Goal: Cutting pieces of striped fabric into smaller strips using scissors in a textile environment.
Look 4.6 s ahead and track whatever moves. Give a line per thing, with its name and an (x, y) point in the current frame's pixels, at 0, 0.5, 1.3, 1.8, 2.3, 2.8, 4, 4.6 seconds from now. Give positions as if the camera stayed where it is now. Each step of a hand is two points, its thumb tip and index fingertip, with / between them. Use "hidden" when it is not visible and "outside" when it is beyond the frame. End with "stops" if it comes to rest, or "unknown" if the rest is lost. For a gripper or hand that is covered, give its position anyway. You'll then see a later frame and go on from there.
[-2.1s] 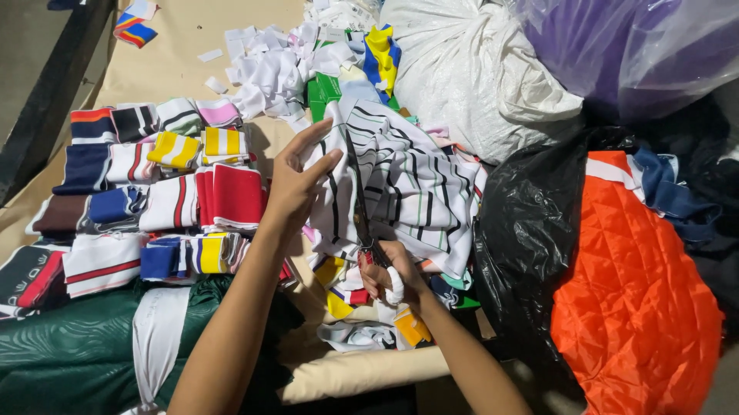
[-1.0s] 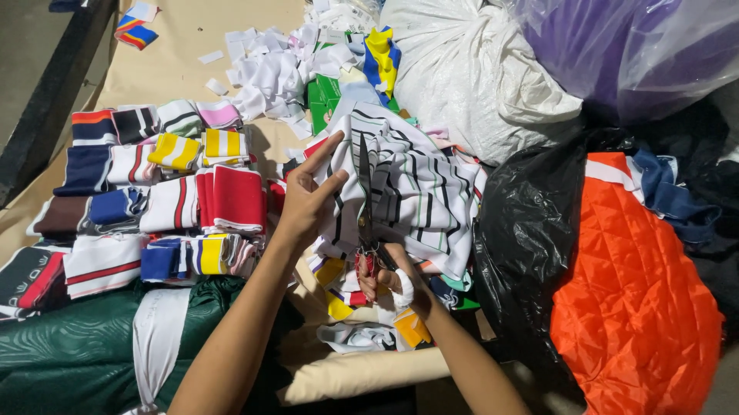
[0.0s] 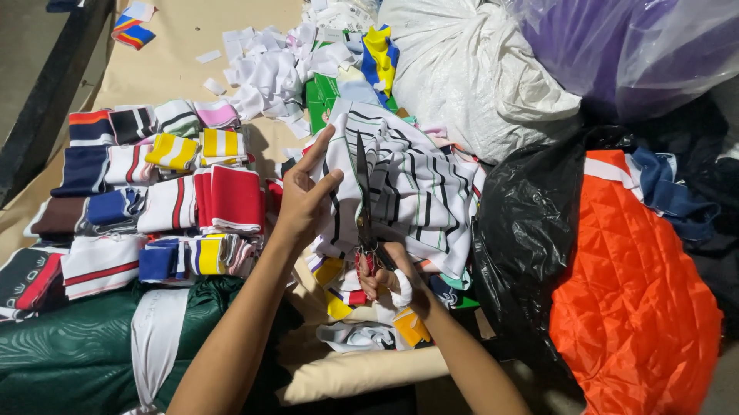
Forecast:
left hand: (340, 171)/(325, 127) (342, 171)/(327, 125) (335, 156)/(325, 126) (337, 165)/(328, 125) (343, 169)/(332, 127) stops

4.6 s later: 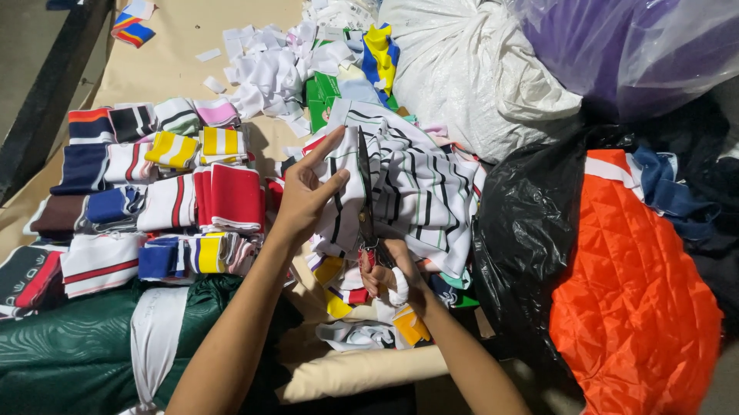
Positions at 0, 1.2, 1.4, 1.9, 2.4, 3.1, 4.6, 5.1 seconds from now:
large black scissors with red and white handles: (366, 218) (370, 216) (371, 216) (372, 216) (374, 215) (376, 214) (392, 195) (395, 181)
left hand: (347, 171)/(337, 126) (357, 178)/(346, 132) (357, 178)/(346, 133) (364, 181)/(352, 134) (363, 181)/(352, 134) (363, 186)/(354, 137) (356, 184)/(356, 136) (346, 170)/(343, 137)
right hand: (364, 273)/(362, 274) (371, 269)/(364, 270) (371, 269)/(364, 270) (374, 270)/(364, 269) (372, 266)/(365, 269) (374, 260)/(367, 265) (379, 241)/(375, 244) (400, 205)/(412, 201)

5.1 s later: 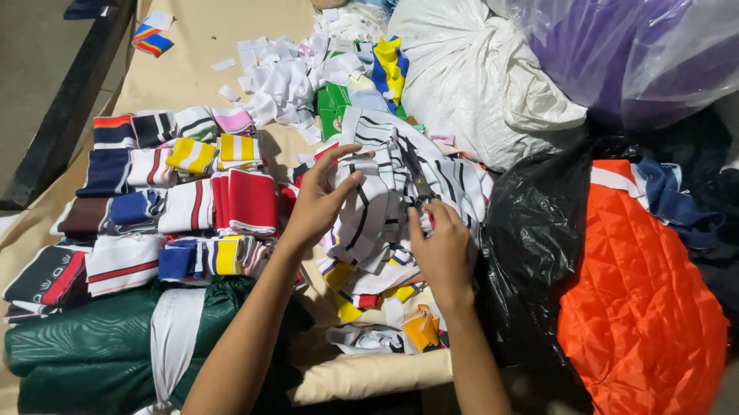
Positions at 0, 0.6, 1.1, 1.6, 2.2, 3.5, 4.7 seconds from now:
white fabric piece with black and green stripes: (365, 207) (385, 210) (355, 216) (371, 238) (373, 247) (364, 251) (362, 229)
left hand: (363, 175)/(361, 144) (383, 227)/(388, 209) (352, 170)/(355, 190) (361, 245)/(351, 214) (365, 226)/(365, 223) (360, 240)/(355, 248) (359, 242)/(348, 216)
right hand: (413, 209)/(424, 206) (430, 179)/(421, 182) (351, 255)/(361, 256) (393, 219)/(380, 223) (402, 219)/(378, 233) (373, 245)/(374, 242) (373, 225)/(375, 214)

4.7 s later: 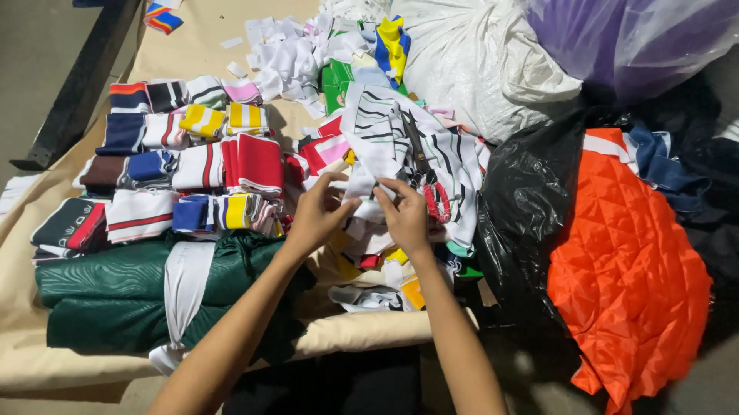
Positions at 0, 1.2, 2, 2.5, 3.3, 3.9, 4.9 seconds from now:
large black scissors with red and white handles: (423, 165) (423, 165) (423, 165) (420, 169) (420, 166) (434, 143) (433, 151)
white fabric piece with black and green stripes: (363, 194) (376, 165) (378, 161) (379, 175) (370, 165) (364, 153) (370, 156)
left hand: (359, 204)/(350, 180) (374, 166)/(364, 137) (375, 155)/(368, 135) (382, 171)/(401, 164) (361, 151)/(365, 136) (359, 148)/(359, 114) (365, 172)/(367, 119)
right hand: (373, 191)/(376, 180) (393, 155)/(399, 155) (391, 159)/(409, 145) (420, 198)/(430, 200) (419, 166)/(416, 177) (445, 194)/(404, 167) (394, 170)/(404, 166)

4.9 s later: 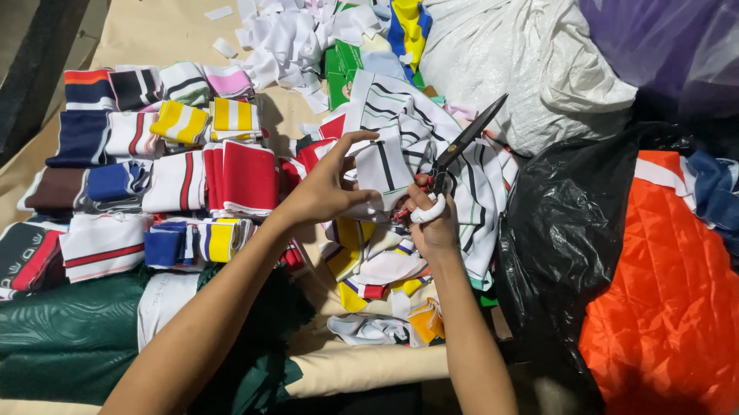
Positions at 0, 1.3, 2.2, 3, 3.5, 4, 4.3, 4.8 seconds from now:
large black scissors with red and white handles: (449, 154) (450, 143) (393, 215) (433, 185) (454, 171) (479, 173) (468, 175) (434, 173)
white fabric piece with black and green stripes: (382, 173) (381, 183) (346, 127) (386, 175) (378, 191) (391, 196) (391, 187) (383, 166)
left hand: (378, 200)/(383, 136) (378, 176)/(390, 143) (353, 118)/(337, 66) (369, 195)/(404, 136) (375, 165)/(345, 154) (412, 197)/(395, 181) (406, 194)/(400, 153) (380, 148)/(382, 127)
right hand: (409, 186)/(420, 180) (415, 181)/(419, 178) (439, 274)/(396, 263) (418, 249)/(404, 230) (408, 207)/(420, 210) (427, 194)/(436, 199) (413, 202)/(423, 206) (399, 214)/(404, 225)

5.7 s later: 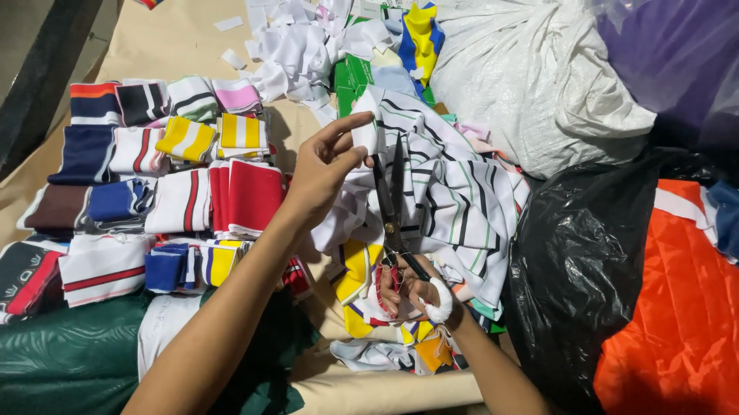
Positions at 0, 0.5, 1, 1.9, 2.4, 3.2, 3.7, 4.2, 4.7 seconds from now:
white fabric piece with black and green stripes: (357, 175) (368, 179) (365, 181) (370, 183) (369, 184) (373, 184) stops
left hand: (363, 153)/(366, 114) (376, 174)/(384, 117) (380, 167)/(375, 124) (389, 176)/(383, 112) (384, 165)/(382, 122) (387, 176)/(379, 123) (395, 178)/(384, 120) stops
right hand: (396, 265)/(397, 263) (391, 276)/(390, 271) (379, 310)/(373, 285) (381, 305)/(373, 279) (387, 308)/(376, 280) (395, 295)/(377, 282) (397, 298)/(382, 282) (394, 291)/(383, 273) (394, 290)/(384, 280)

